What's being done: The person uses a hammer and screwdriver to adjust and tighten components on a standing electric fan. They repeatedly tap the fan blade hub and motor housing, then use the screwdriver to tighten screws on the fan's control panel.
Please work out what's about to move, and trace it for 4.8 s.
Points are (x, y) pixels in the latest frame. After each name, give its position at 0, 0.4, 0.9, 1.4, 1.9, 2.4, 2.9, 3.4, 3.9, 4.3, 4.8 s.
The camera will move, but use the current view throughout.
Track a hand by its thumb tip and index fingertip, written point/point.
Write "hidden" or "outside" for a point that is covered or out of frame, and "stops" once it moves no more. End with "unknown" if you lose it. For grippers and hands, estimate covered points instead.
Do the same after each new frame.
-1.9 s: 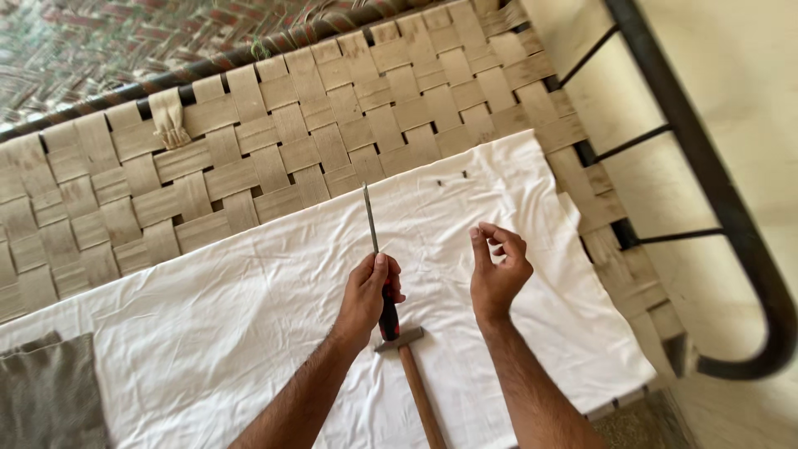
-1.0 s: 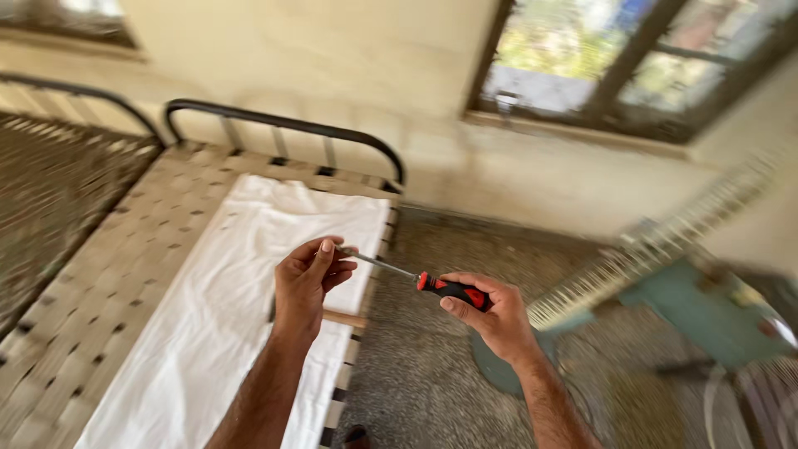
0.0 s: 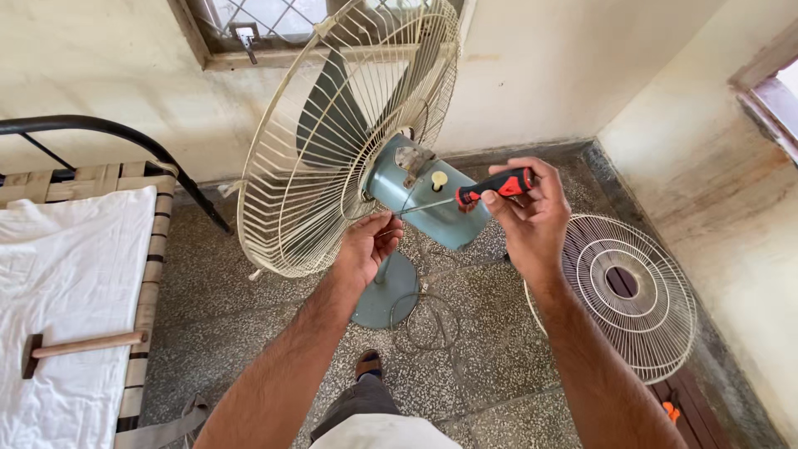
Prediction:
red and black screwdriver: (469, 195) (410, 158) (386, 122) (380, 99) (362, 122) (348, 125) (350, 130) (352, 137) (364, 135) (370, 125) (362, 119)
left hand: (385, 217)/(390, 217) (382, 203)/(379, 194) (387, 185)/(381, 178) (375, 166)/(368, 159) (388, 170)/(385, 163) (389, 167)/(388, 161) (392, 169)/(387, 168) (392, 172)/(385, 172) (380, 184)/(384, 168) (380, 173)/(378, 154) (359, 120)/(339, 82)
right hand: (485, 194)/(512, 160) (413, 156)/(409, 105) (392, 121)/(367, 72) (383, 119)/(350, 68) (372, 120)/(333, 78) (354, 128)/(322, 89) (361, 133)/(331, 96) (362, 135)/(329, 108) (377, 130)/(349, 100) (379, 120)/(356, 91) (371, 141)/(355, 106)

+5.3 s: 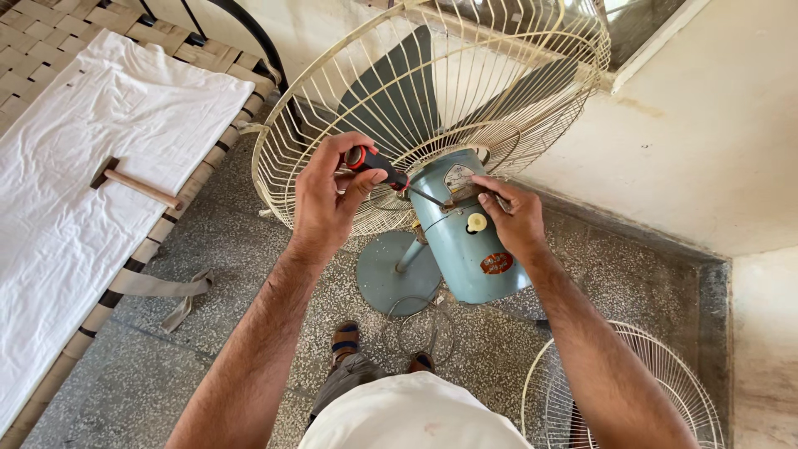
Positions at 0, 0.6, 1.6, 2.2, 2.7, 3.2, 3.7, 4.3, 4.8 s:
red and black screwdriver: (393, 178) (385, 193) (385, 197) (399, 188) (392, 199) stops
left hand: (385, 169)/(373, 137) (378, 178)/(356, 167) (375, 200)/(358, 171) (392, 184)/(372, 149) (387, 200)/(362, 163) (387, 193)/(356, 154) (385, 195)/(355, 169) (387, 198)/(352, 170) (406, 197)/(373, 172)

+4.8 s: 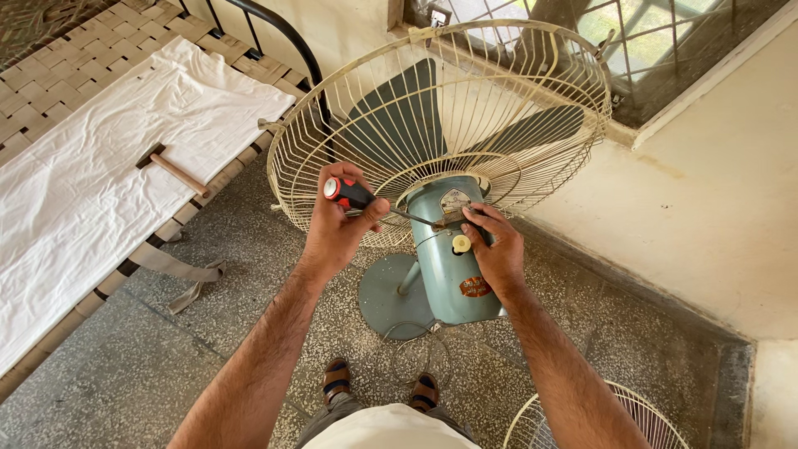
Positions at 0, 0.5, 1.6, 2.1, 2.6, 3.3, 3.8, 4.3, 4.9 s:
red and black screwdriver: (373, 202) (380, 202) (382, 197) (386, 193) (385, 198) (386, 193) (384, 197) (384, 193) (386, 190)
left hand: (384, 203)/(359, 176) (376, 198)/(345, 141) (381, 194)/(361, 167) (380, 194)/(365, 163) (380, 197)/(372, 166) (384, 192)/(362, 164) (392, 202)/(364, 155) (395, 197)/(375, 168) (392, 197)/(381, 176)

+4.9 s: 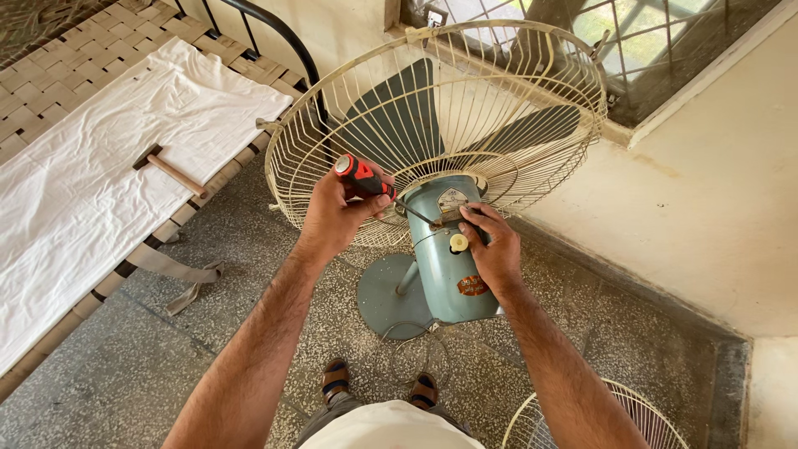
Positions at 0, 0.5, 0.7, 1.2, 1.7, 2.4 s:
left hand: (390, 198)/(379, 177) (394, 212)/(387, 164) (395, 201)/(384, 159) (390, 197)/(375, 154) (392, 182)/(363, 146) (384, 177)/(362, 148)

